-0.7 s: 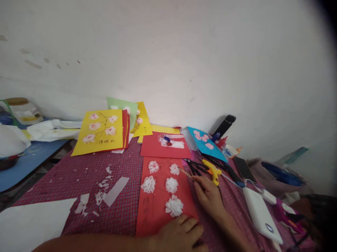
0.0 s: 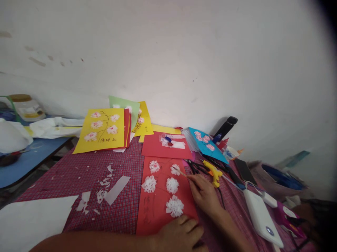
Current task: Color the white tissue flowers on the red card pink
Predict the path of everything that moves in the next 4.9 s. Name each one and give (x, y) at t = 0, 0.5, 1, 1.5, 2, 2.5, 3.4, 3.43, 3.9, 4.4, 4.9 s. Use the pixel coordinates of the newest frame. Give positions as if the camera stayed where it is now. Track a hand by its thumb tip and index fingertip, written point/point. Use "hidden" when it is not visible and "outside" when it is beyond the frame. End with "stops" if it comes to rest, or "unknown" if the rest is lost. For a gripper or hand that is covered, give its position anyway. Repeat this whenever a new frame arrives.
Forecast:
thin wooden paintbrush: (183, 174) (182, 175) (185, 174) (188, 172) (187, 172) (184, 173) (189, 174) (188, 175) (189, 174) (190, 178) (182, 153)
left hand: outside/(206, 245) outside/(206, 245) outside/(205, 245) outside/(206, 245) outside/(206, 244) outside/(206, 243) outside/(206, 244) outside/(206, 244) outside/(206, 245) outside/(206, 245) (202, 246)/(200, 230)
right hand: (192, 182)/(186, 178) (191, 183)/(184, 179) (193, 182)/(187, 178) (194, 178)/(189, 175) (195, 178)/(189, 175) (191, 181)/(185, 176) (195, 181)/(190, 178) (195, 181)/(190, 178) (195, 180)/(190, 177) (198, 186)/(192, 182) (187, 157)/(182, 156)

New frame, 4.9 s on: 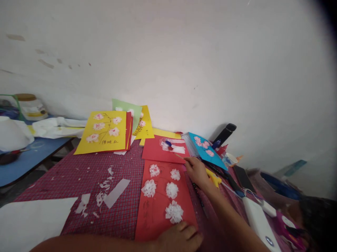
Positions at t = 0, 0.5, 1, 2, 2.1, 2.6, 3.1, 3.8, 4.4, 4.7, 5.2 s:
thin wooden paintbrush: (182, 158) (178, 150) (192, 174) (187, 185) (185, 183) (190, 184) (190, 187) (192, 183) stops
left hand: outside/(199, 238) (198, 251)/(199, 239) outside outside stops
right hand: (188, 162)/(182, 160) (182, 154)/(178, 152) (198, 179)/(194, 176) (195, 190)/(189, 188) (196, 190)/(190, 187) (201, 191)/(194, 188) (201, 193)/(195, 190) (200, 189)/(194, 187) (201, 190)/(196, 187) (201, 192)/(196, 189) (199, 189)/(195, 186)

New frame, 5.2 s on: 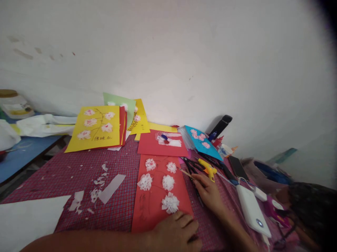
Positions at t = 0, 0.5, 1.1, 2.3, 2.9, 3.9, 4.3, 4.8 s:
thin wooden paintbrush: (189, 174) (188, 172) (184, 168) (174, 142) (173, 144) (188, 163) (183, 174) (182, 171)
left hand: (197, 250)/(199, 239) (196, 249)/(199, 238) (195, 247)/(200, 238) (194, 236)/(195, 225) (195, 239)/(196, 225) (195, 248)/(201, 240) stops
right hand: (195, 180)/(190, 177) (195, 178)/(190, 175) (190, 172)/(185, 171) (179, 146)/(174, 145) (178, 148)/(173, 146) (194, 167)/(189, 165) (192, 180)/(187, 177) (190, 176)/(184, 174)

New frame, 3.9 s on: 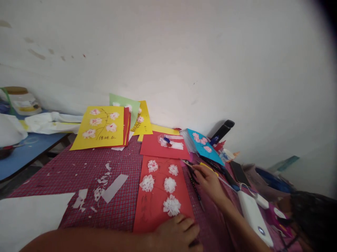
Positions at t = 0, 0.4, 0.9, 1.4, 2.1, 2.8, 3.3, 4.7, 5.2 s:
thin wooden paintbrush: (190, 166) (185, 176) (184, 173) (182, 169) (182, 171) (185, 172) (187, 173) (184, 175) (188, 175)
right hand: (196, 170)/(191, 167) (194, 183)/(189, 180) (192, 179)/(186, 177) (190, 172)/(184, 173) (191, 173)/(185, 175) (194, 176)/(187, 176) (195, 177)/(189, 176) (193, 180)/(187, 178) (196, 181)/(190, 179)

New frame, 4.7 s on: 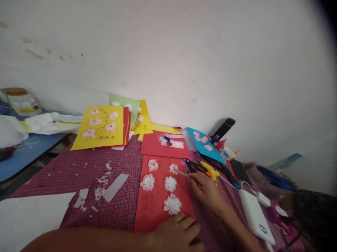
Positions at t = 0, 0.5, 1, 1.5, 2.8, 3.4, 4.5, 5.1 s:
thin wooden paintbrush: (184, 174) (189, 174) (181, 155) (175, 145) (159, 184) stops
left hand: (197, 251)/(201, 242) outside/(201, 243) (199, 247)/(199, 231) (198, 246)/(199, 231) outside/(197, 246) stops
right hand: (193, 179)/(187, 177) (197, 180)/(191, 178) (189, 158)/(183, 157) (181, 148)/(177, 147) (171, 190)/(164, 188) stops

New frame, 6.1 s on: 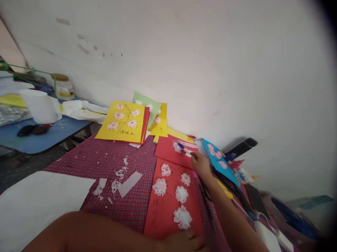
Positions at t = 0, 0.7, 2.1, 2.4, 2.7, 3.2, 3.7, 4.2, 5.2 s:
thin wooden paintbrush: (188, 152) (189, 155) (172, 187) (174, 186) (176, 186) (178, 187) (178, 191) (178, 193) (178, 200)
right hand: (194, 157)/(189, 154) (196, 160)/(191, 158) (180, 194)/(174, 190) (184, 195)/(178, 191) (186, 196)/(180, 191) (188, 198)/(181, 191) (188, 203)/(181, 197) (191, 206)/(184, 199) (192, 213)/(184, 206)

